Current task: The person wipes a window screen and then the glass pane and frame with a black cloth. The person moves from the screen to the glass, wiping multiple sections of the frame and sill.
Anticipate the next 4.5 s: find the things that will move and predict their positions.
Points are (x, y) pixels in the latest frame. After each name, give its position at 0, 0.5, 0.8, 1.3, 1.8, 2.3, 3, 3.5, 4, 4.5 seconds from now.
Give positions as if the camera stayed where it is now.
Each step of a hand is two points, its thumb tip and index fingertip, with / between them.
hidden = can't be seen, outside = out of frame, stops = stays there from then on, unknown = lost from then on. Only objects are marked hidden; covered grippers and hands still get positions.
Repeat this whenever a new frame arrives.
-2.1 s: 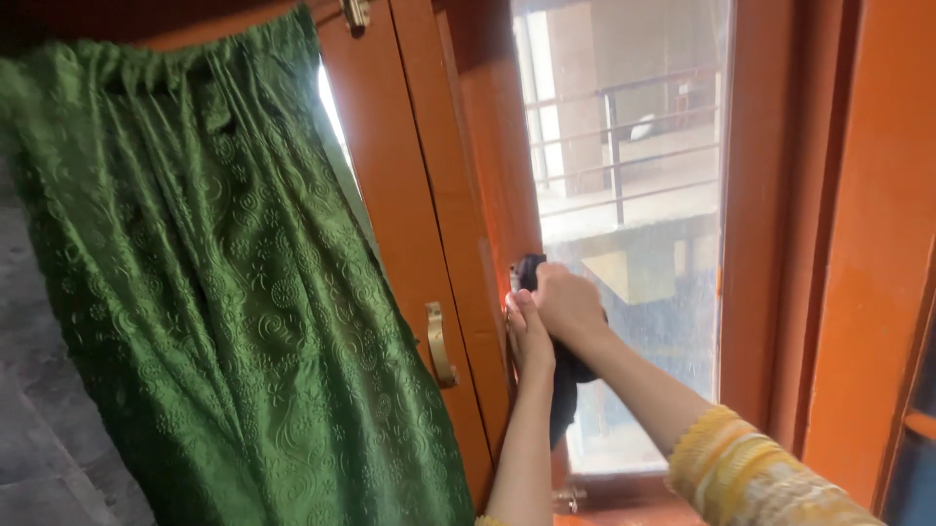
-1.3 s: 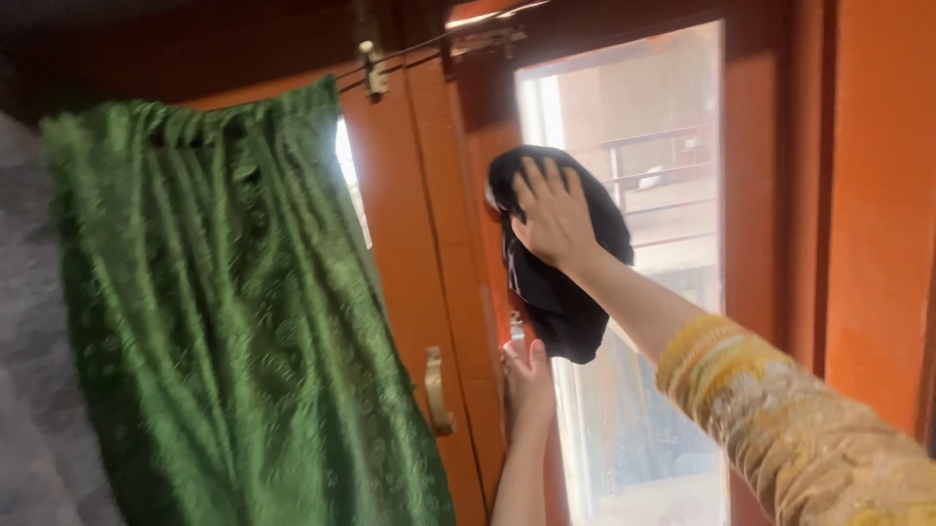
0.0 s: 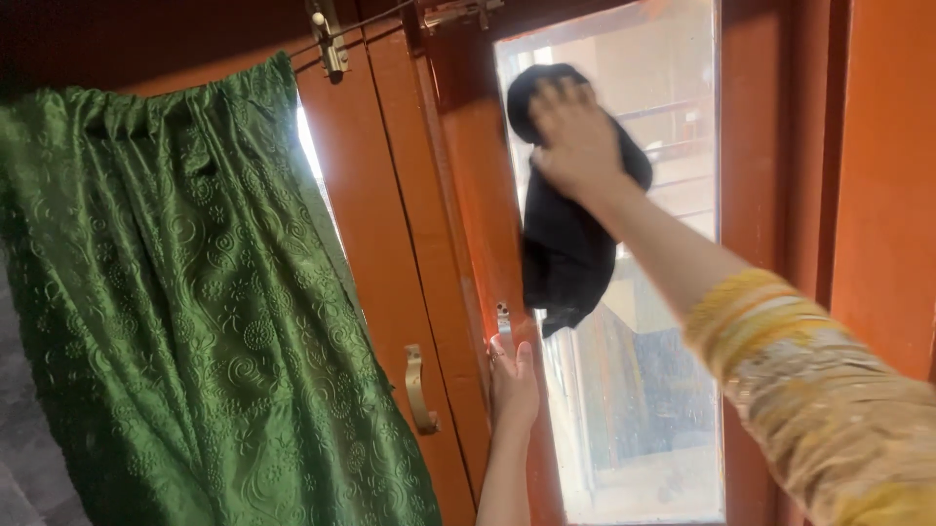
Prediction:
black cloth: (570, 212) (649, 204) (550, 280) (665, 270) (568, 336) (662, 330) (607, 417) (663, 446) outside outside
orange-framed glass window panel: (626, 285) (617, 284) (621, 286) (617, 279) (628, 285) (625, 281) (617, 287) (616, 285) (616, 293) (608, 293)
left hand: (519, 343)/(493, 335) (526, 348)/(488, 339) (525, 352)/(487, 339) (529, 349)/(490, 335) (517, 375)/(491, 337) (511, 382)/(491, 335) stops
right hand: (533, 152)/(528, 99) (622, 148)/(651, 119) (513, 228)/(515, 181) (662, 194)/(676, 171) (534, 292)/(530, 243) (665, 269)/(685, 255) (587, 359)/(602, 312) (677, 395)/(694, 390) (702, 493)/(728, 515) (590, 500)/(608, 523)

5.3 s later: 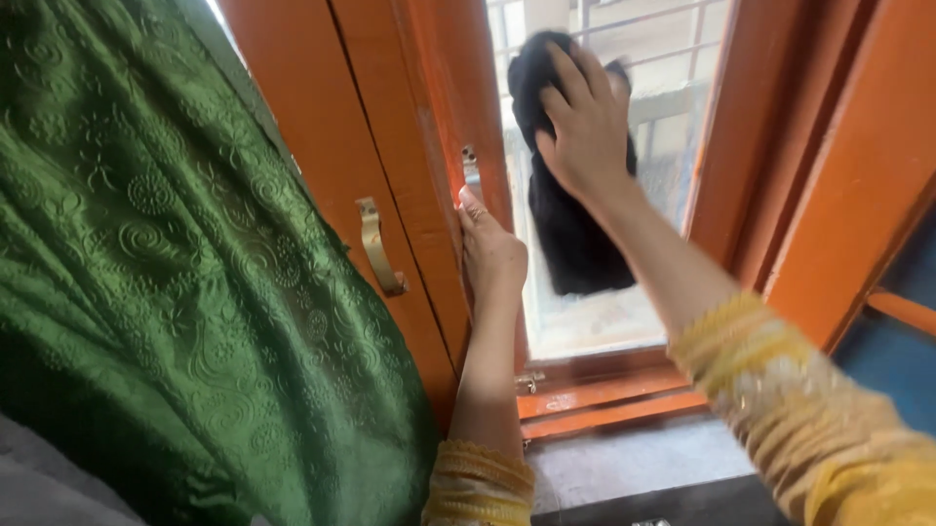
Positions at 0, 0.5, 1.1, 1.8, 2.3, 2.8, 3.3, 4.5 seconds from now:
black cloth: (573, 183) (596, 326) (606, 350) (684, 210) (631, 352) (667, 319) hidden (672, 386)
orange-framed glass window panel: (603, 129) (595, 134) (601, 135) (606, 134) (599, 137) (601, 115) (604, 113) (606, 240)
right hand: (547, 122)/(548, 102) (545, 308)/(527, 286) (571, 354)/(562, 349) (653, 172)/(655, 138) (631, 341)/(642, 333) (675, 249)/(686, 240) unknown

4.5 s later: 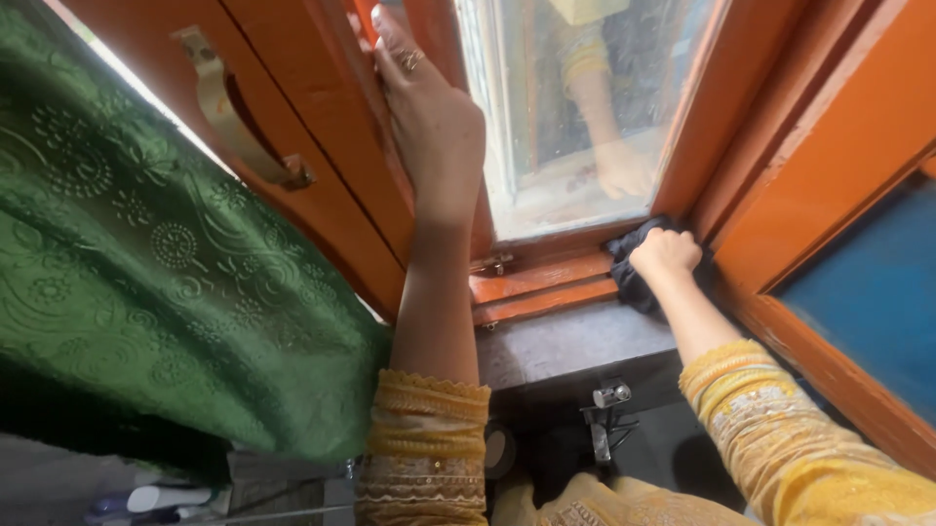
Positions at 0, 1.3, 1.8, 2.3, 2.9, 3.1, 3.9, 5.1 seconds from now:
black cloth: (643, 266) (574, 310) (579, 308) (573, 318) (586, 313) (585, 311) (620, 311) (652, 310)
orange-framed glass window panel: (582, 95) (569, 116) (563, 116) (563, 120) (572, 114) (577, 115) (577, 115) (578, 98)
left hand: (430, 92)/(376, 16) (415, 101)/(386, 37) (413, 99)/(386, 44) (414, 100)/(389, 45) (414, 99)/(372, 29) stops
right hand: (647, 248)/(655, 241) (498, 301)/(494, 301) (578, 272)/(574, 266) (486, 322)/(479, 315) (540, 296)/(532, 279) (512, 298)/(508, 286) (613, 264)/(606, 269) (659, 254)/(677, 248)

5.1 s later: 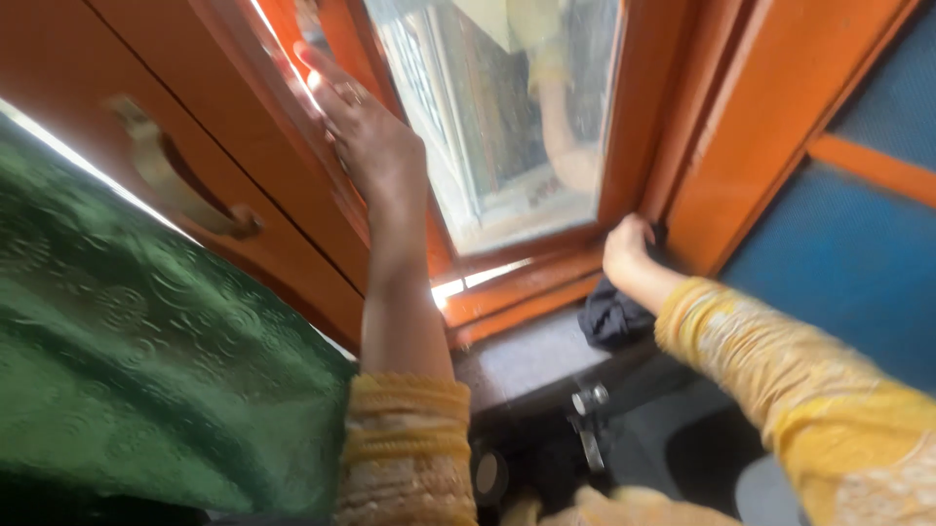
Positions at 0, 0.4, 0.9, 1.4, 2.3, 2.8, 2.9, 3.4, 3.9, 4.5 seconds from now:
black cloth: (614, 307) (607, 311) (620, 312) (612, 310) (539, 323) (524, 319) (528, 320) (622, 316) (615, 300) (606, 320)
right hand: (613, 252)/(629, 244) (620, 260)/(621, 261) (572, 293)/(574, 294) (557, 305)/(556, 307) (459, 306)/(453, 293) (441, 303)/(435, 303) (447, 301)/(443, 303) (620, 258)/(619, 257) (609, 236)/(609, 238) (541, 301)/(525, 282)

